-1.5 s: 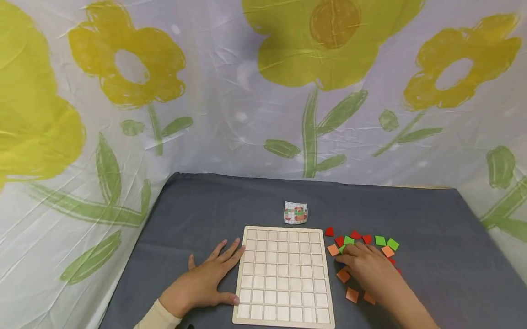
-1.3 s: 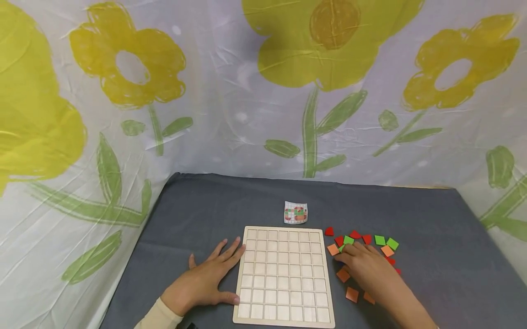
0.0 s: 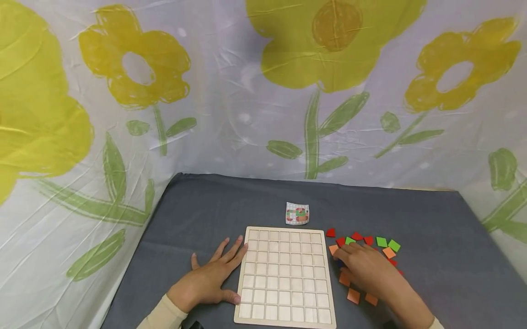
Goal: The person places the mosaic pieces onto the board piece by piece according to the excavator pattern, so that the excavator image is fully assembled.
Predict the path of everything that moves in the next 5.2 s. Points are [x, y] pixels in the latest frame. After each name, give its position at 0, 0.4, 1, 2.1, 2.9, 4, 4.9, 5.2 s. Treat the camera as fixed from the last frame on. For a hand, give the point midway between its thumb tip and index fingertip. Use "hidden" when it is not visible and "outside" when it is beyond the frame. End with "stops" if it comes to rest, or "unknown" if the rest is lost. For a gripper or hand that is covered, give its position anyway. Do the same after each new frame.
blue semicircle tile: hidden [338, 263] [321, 258] stops
right hand: [331, 263] [331, 264] [316, 258] [313, 260] [312, 259] [332, 277] [334, 279] [328, 275]

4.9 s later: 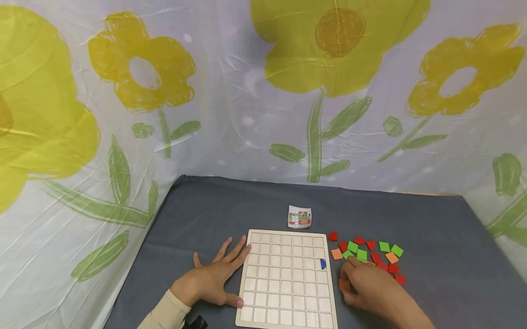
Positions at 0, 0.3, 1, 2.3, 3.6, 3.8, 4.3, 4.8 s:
orange square tile: [344, 285] [337, 278] [324, 275] stops
right hand: [336, 283] [330, 279] [318, 273] [314, 272] [353, 256] stops

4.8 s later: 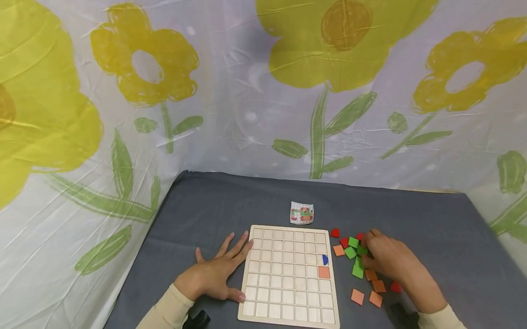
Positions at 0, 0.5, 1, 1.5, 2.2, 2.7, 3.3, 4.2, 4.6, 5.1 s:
green square tile: [362, 251] [339, 249] [316, 257] [312, 259] stops
right hand: [356, 253] [332, 250] [312, 256] [307, 257] [306, 257] [311, 255] [339, 244] [342, 242] [341, 240] [344, 238]

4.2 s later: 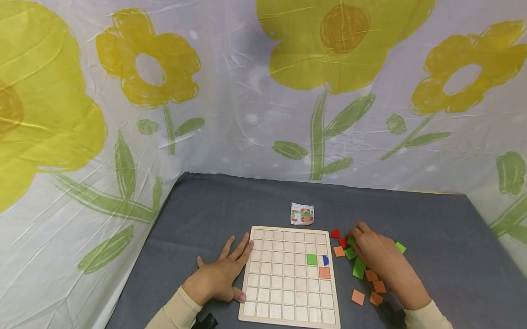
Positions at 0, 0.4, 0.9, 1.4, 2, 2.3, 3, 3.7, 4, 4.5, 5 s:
green square tile: [352, 241] [351, 239] [351, 239] [344, 243] [337, 249] [331, 254] [315, 267] [312, 272] stops
right hand: [342, 243] [342, 241] [344, 239] [335, 244] [330, 251] [325, 255] [309, 266] [306, 271] [306, 271] [305, 271] [322, 258]

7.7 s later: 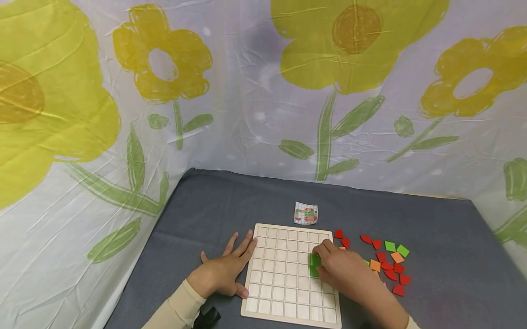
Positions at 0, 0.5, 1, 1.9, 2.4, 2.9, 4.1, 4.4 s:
green square tile: [315, 260] [307, 265] [304, 268] stops
right hand: [310, 260] [301, 265] [297, 266] [296, 268] [298, 268] [316, 261] [352, 265] [350, 262]

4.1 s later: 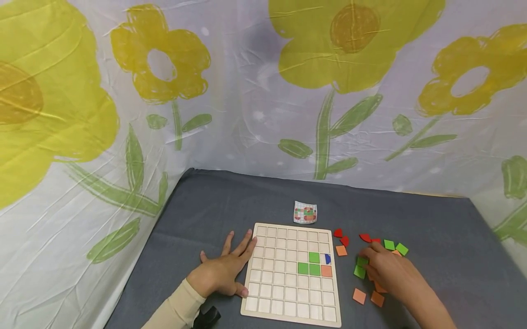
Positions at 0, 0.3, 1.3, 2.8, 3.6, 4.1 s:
green square tile: [361, 261] [360, 259] [356, 255] [299, 261] [291, 265] [291, 266]
right hand: [351, 264] [349, 261] [347, 255] [292, 259] [287, 264] [287, 265]

